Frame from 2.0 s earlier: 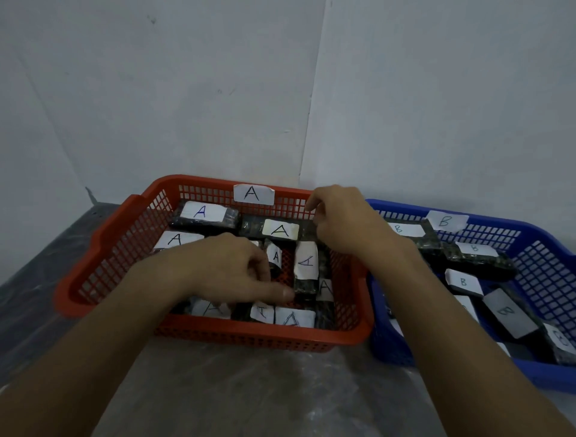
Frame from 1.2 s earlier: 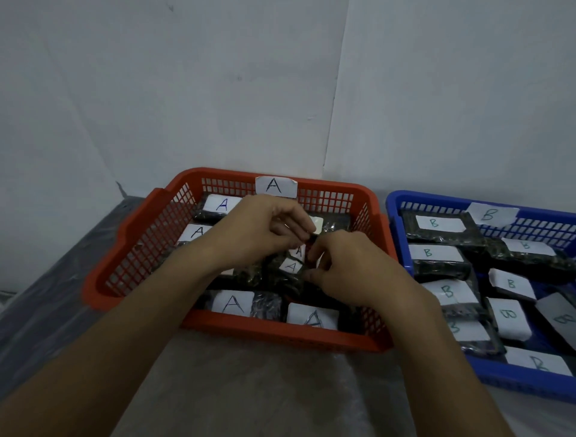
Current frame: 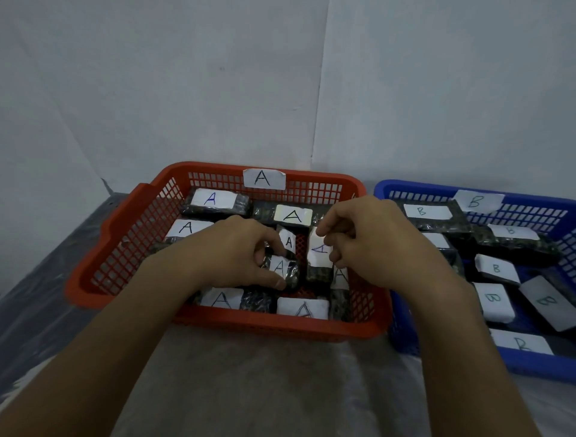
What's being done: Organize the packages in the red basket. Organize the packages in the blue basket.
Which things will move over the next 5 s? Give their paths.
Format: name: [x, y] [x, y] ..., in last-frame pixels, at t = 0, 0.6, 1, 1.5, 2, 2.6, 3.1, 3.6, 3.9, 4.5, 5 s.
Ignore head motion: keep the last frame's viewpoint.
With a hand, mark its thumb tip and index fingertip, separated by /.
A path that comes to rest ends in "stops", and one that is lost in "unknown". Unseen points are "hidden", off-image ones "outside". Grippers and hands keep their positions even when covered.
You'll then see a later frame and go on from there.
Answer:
black package labeled B: [438, 243] [438, 243] [446, 248] [454, 252] [575, 254] outside outside outside outside outside outside
shiny wrapped package labeled B: [441, 283] [441, 283] [441, 283] [441, 283] [453, 275] [433, 277] [420, 278] [420, 278] [434, 272] [491, 248] [498, 263]
small black package labeled B: [497, 268] [497, 268] [497, 268] [497, 268] [497, 268] [497, 268] [497, 268] [494, 267] [498, 263] [533, 269] [533, 269]
flat black package labeled B: [548, 302] [548, 302] [548, 302] [548, 302] [548, 302] [548, 302] [548, 302] [561, 303] [570, 303] outside outside
left hand: [287, 280]/[288, 248] [293, 215]/[313, 224] [476, 272]/[499, 272] [419, 266]/[431, 224] [488, 280]/[487, 214] [514, 260]/[523, 246] [438, 235]/[442, 196] [473, 235]/[472, 224] [465, 306]/[454, 259] [505, 274]/[522, 220] [506, 286]/[531, 240]
right hand: [335, 232]/[316, 231] [443, 237]/[430, 238] [555, 301]/[539, 291] [439, 292]/[452, 265] [527, 253]/[522, 243] outside outside [509, 275]/[487, 247] [515, 271]/[490, 245] [543, 290]/[542, 274] [565, 267]/[553, 250]

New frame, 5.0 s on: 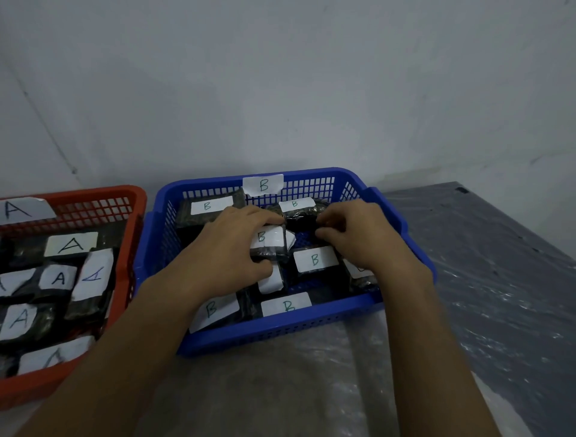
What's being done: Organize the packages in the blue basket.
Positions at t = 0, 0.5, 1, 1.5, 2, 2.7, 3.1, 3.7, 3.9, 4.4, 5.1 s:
black package labeled B: [326, 226] [329, 221] [336, 223] [345, 224] stops
shiny wrapped package labeled B: [268, 240] [274, 247] [269, 201] [255, 196] [302, 226] [300, 241] stops
small black package labeled B: [290, 240] [286, 238] [282, 237] [279, 221] [336, 190] [347, 206] [349, 220] [346, 240] [364, 201] [396, 224] [359, 282]
flat black package labeled B: [315, 260] [315, 260] [315, 260] [315, 260] [315, 260] [315, 260] [314, 266] [308, 262] [313, 264] [310, 266] [305, 267]
small dark package labeled B: [360, 273] [360, 273] [360, 273] [360, 273] [360, 273] [360, 273] [360, 273] [360, 273] [360, 273] [354, 255] [344, 253]
left hand: [271, 260]/[286, 213] [292, 265]/[288, 218] [278, 216]/[279, 173] [265, 210]/[261, 170] [315, 242]/[310, 214] [310, 232]/[304, 231] [301, 286]/[310, 255] [311, 273]/[300, 250] [321, 270]/[313, 242] [363, 265]/[349, 235] [247, 267]/[259, 250]
right hand: [321, 228]/[316, 215] [351, 242]/[326, 221] [297, 241]/[292, 220] [287, 246]/[268, 240] [335, 203]/[345, 208] [336, 220]/[359, 212] [347, 235]/[338, 212] [344, 252]/[338, 229] [353, 213]/[360, 192] [384, 236]/[385, 211] [356, 285]/[342, 256]

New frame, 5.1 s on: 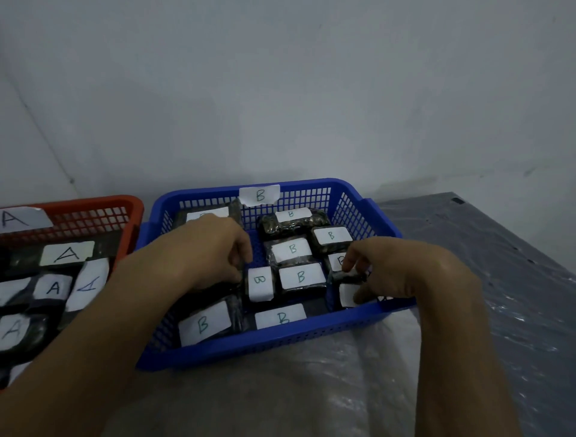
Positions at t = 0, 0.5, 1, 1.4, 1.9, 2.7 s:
flat black package labeled B: [301, 278] [295, 274] [300, 274] [304, 275] [310, 275] [312, 273]
wide dark package labeled B: [206, 323] [208, 321] [202, 327] [221, 325] stops
left hand: [243, 277]/[255, 260] [219, 319]/[232, 290] [217, 313]/[220, 301] [226, 323]/[237, 297] [269, 287]/[282, 247] [277, 287]/[283, 256]
right hand: [352, 296]/[338, 267] [296, 285]/[271, 266] [261, 324]/[274, 295] [290, 308]/[296, 285] [319, 259]/[309, 258] [330, 267]/[312, 257]

